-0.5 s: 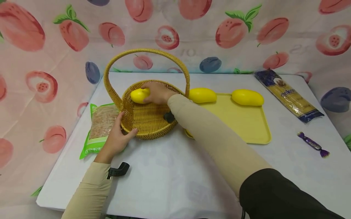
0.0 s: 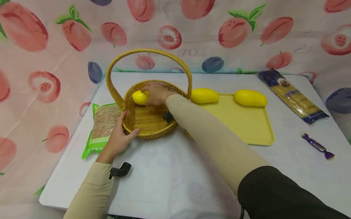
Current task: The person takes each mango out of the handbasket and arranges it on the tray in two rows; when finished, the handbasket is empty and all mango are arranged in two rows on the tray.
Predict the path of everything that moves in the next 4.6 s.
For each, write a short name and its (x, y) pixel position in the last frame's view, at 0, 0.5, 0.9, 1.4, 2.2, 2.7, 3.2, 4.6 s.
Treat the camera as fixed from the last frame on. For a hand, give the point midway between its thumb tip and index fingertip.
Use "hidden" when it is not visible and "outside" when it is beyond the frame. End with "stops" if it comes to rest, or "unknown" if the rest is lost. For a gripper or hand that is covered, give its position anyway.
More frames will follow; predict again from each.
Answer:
yellow mango: (143, 97) (144, 104) (145, 109) (145, 106) (159, 109) (183, 110) (211, 108) (254, 129)
right hand: (145, 98) (144, 103) (146, 107) (146, 103) (160, 107) (183, 109) (212, 108) (253, 127)

